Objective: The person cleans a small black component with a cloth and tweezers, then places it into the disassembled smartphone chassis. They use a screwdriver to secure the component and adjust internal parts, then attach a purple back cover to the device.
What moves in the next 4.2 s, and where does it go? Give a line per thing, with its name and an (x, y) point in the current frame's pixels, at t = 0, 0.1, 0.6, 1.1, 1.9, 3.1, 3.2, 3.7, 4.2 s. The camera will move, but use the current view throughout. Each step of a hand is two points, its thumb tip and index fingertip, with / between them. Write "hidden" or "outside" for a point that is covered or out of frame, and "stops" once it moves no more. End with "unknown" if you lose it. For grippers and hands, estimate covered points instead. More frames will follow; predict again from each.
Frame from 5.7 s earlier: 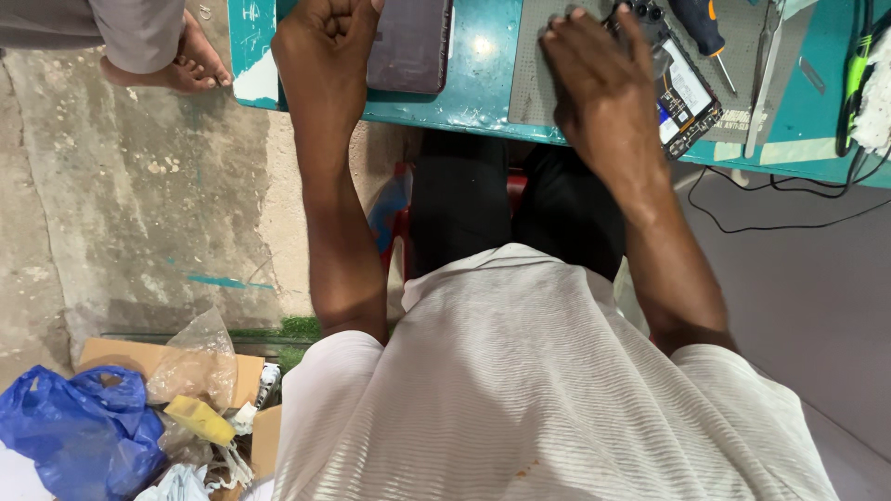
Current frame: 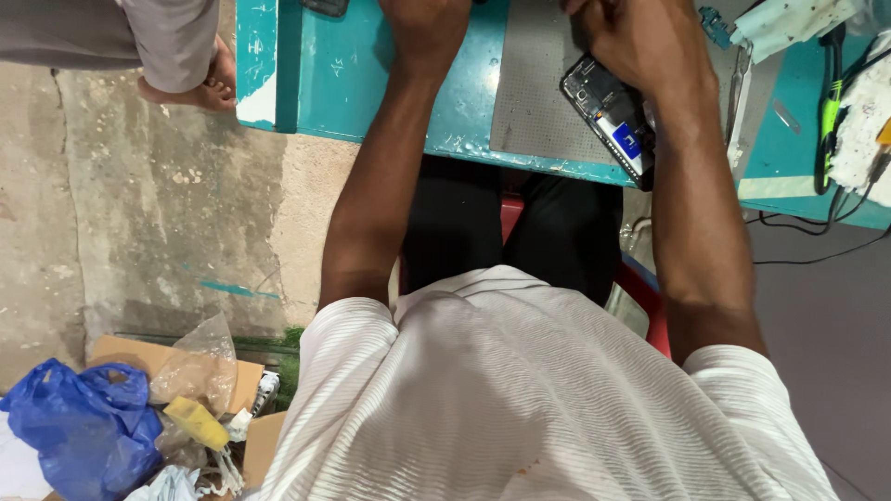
open smartphone chassis: (613, 118) (613, 118) (613, 118) (613, 118) (613, 118) (613, 118) (613, 118) (613, 118) (628, 106)
right hand: (598, 4)/(583, 9) (587, 19)/(566, 26) (589, 1)/(568, 8) outside outside unknown

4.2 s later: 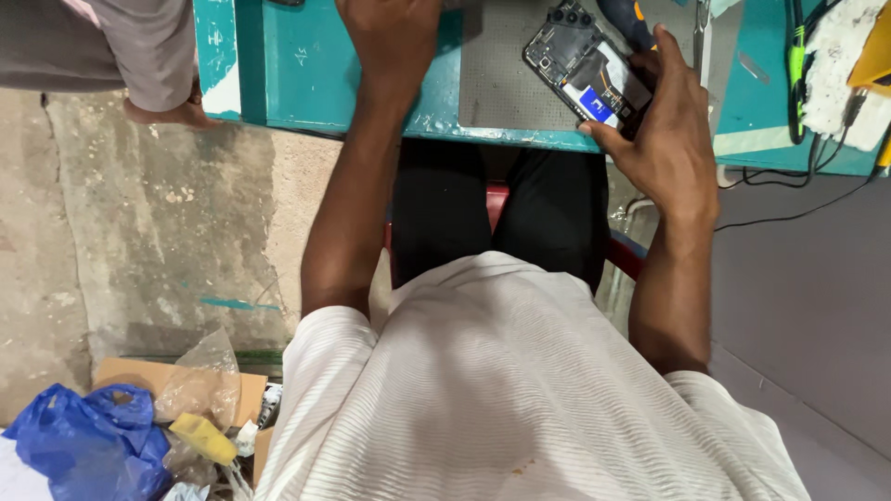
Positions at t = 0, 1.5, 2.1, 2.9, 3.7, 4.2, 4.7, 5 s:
purple phone back cover: hidden (551, 72) (558, 73) (532, 83) (561, 75) (554, 81) (543, 88) (545, 93)
open smartphone chassis: (588, 72) (587, 88) (570, 90) (579, 92) (577, 90) (583, 93) (585, 95) (573, 99)
left hand: outside (547, 109)/(532, 115) (562, 112)/(541, 114) (541, 117)/(512, 91) (564, 129)/(539, 69) (572, 139)/(530, 78) (568, 133)/(534, 89) (566, 137)/(534, 91)
right hand: (583, 133)/(664, 34) (586, 102)/(602, 74) (565, 78)/(565, 64) (587, 83)/(589, 75) (579, 95)/(588, 76) (577, 107)/(599, 69) (587, 103)/(605, 66) (574, 98)/(578, 68)

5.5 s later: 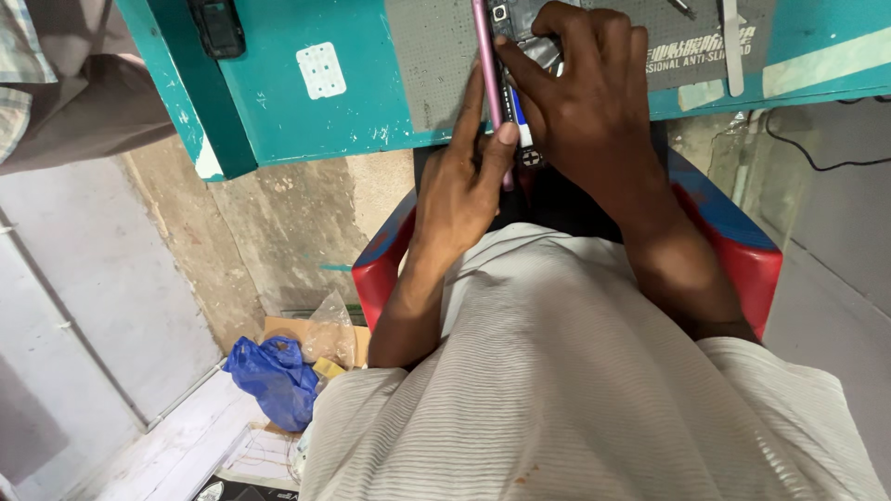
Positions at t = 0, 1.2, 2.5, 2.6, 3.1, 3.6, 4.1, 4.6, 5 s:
purple phone back cover: (490, 70) (484, 50) (478, 36) (476, 36) (445, 54) (422, 48) (409, 58) (419, 52) (422, 50)
open smartphone chassis: (526, 63) (537, 35) (538, 46) (534, 48) (529, 58) (483, 55) (499, 47) (489, 50) (491, 48)
left hand: (509, 126)/(469, 62) (508, 129)/(471, 62) (484, 109)/(466, 44) (479, 101)/(464, 37) (440, 91)/(435, 24) (417, 94)/(422, 32) (397, 100)/(426, 40) (414, 91)/(419, 25) (420, 96)/(420, 27)
right hand: (512, 84)/(506, 41) (516, 96)/(504, 63) (542, 39)/(505, 7) (543, 36)/(501, 13) (561, 44)/(511, 20) (513, 13)/(450, 3) outside outside (517, 40)/(478, 35)

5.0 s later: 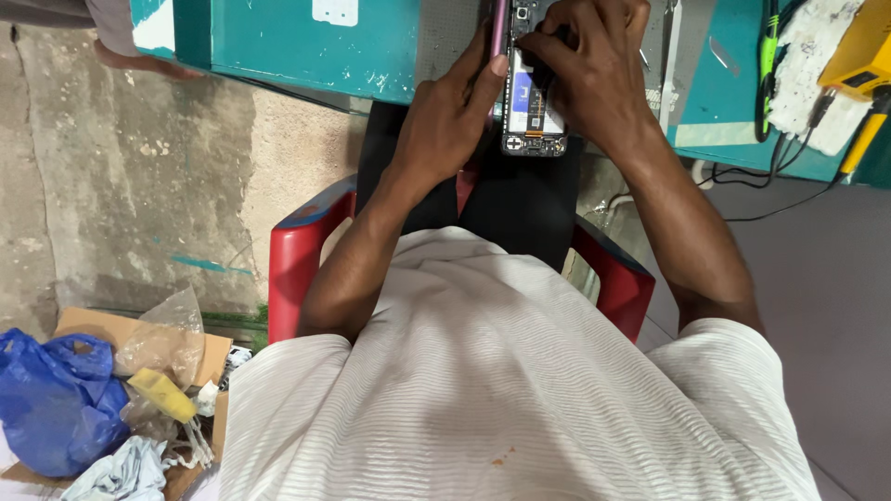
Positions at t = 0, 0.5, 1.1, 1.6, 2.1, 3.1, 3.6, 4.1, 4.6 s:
purple phone back cover: (500, 33) (507, 36) (525, 40) (538, 41) (555, 31) outside hidden hidden outside
open smartphone chassis: (535, 63) (537, 66) (546, 67) (569, 68) (554, 74) (560, 50) (565, 42) (557, 44) (572, 41)
left hand: (499, 65)/(489, 20) (509, 64)/(498, 23) (529, 68)/(512, 23) (535, 63)/(520, 28) (546, 62)/(526, 34) outside/(500, 23) unknown
right hand: (548, 66)/(530, 48) (550, 72)/(531, 47) (556, 67)/(539, 45) (566, 141)/(627, 97) (562, 144)/(575, 129) (529, 102)/(528, 97) (520, 83)/(525, 83) (513, 89)/(509, 86) (701, 11)/(705, 2)

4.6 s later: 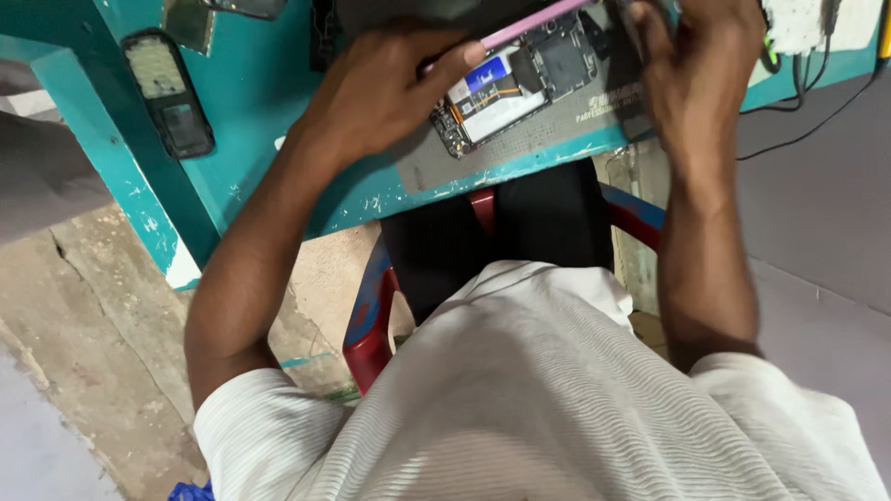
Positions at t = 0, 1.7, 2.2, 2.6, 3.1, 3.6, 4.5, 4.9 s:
purple phone back cover: (518, 29) (500, 36) (506, 11) (506, 18) (480, 43) stops
open smartphone chassis: (515, 86) (515, 86) (515, 86) (515, 86) (515, 86) (515, 86) (515, 86) (499, 99)
black and orange screwdriver: (606, 75) (606, 75) (606, 75) (666, 89) (733, 105) (609, 148) (312, 183) (315, 187)
left hand: (479, 55)/(465, 54) (498, 55)/(459, 27) (483, 36)/(448, 73) (469, 28)/(446, 33) (436, 136)/(434, 123) (538, 220)/(514, 152) (354, 168)/(358, 163) (361, 163)/(364, 160)

